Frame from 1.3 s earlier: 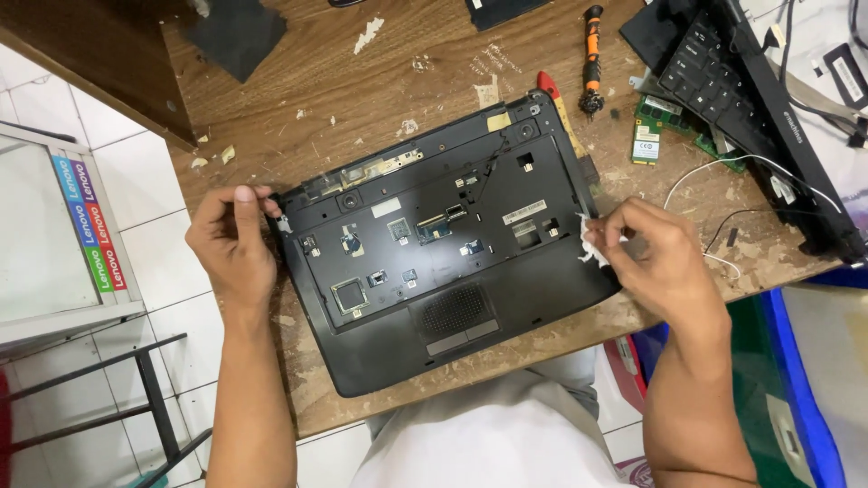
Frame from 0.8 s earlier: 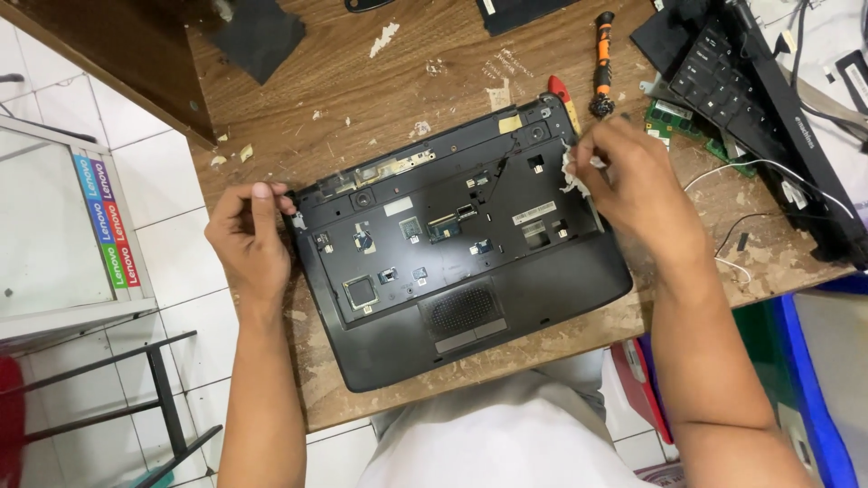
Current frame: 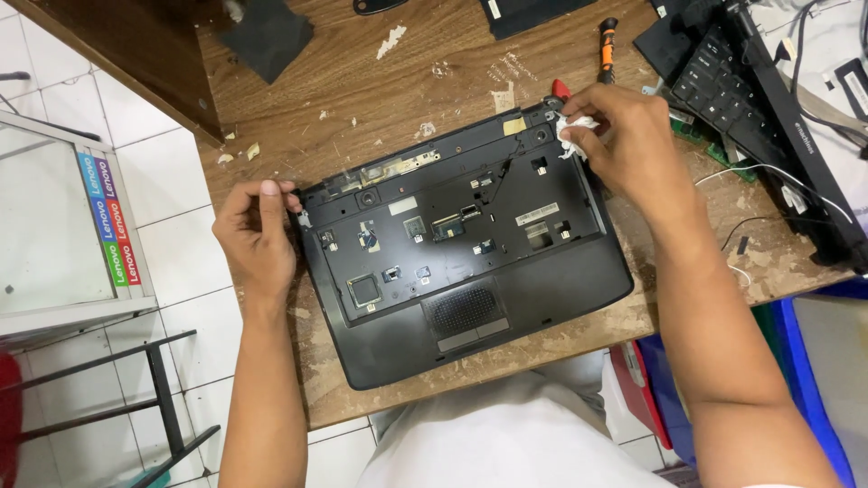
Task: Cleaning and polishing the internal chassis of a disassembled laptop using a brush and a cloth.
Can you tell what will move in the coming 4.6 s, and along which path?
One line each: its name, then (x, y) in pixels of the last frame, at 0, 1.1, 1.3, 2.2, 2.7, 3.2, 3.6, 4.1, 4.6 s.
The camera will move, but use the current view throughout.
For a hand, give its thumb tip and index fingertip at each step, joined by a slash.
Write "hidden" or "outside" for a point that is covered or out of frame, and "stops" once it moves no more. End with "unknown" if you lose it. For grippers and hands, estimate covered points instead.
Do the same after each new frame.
crumpled white cleaning cloth: (572, 134) (615, 134) (599, 153) (603, 168) (604, 177) (605, 179) (606, 185) (609, 182) (608, 189)
right hand: (567, 134)/(568, 114) (613, 128)/(619, 107) (599, 151)/(596, 127) (596, 177)/(588, 160) (596, 188)/(588, 171) (597, 186)/(589, 170) (591, 188)/(588, 178) (596, 186)/(592, 173) (592, 194)/(588, 186)

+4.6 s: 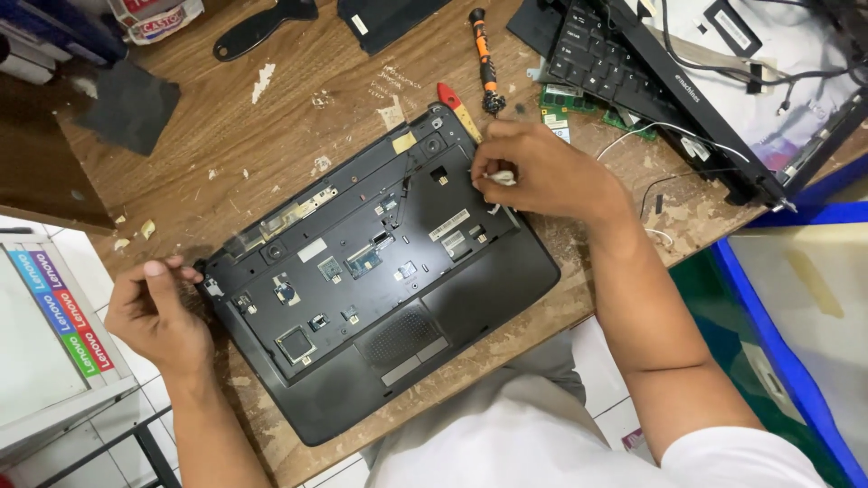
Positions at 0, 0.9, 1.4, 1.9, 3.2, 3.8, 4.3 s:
right hand: (486, 189)/(480, 182) (485, 192)/(496, 181) (473, 182)/(476, 171) (503, 183)/(481, 174) (496, 176)/(486, 165) (499, 191)/(485, 180) (499, 191)/(487, 187)

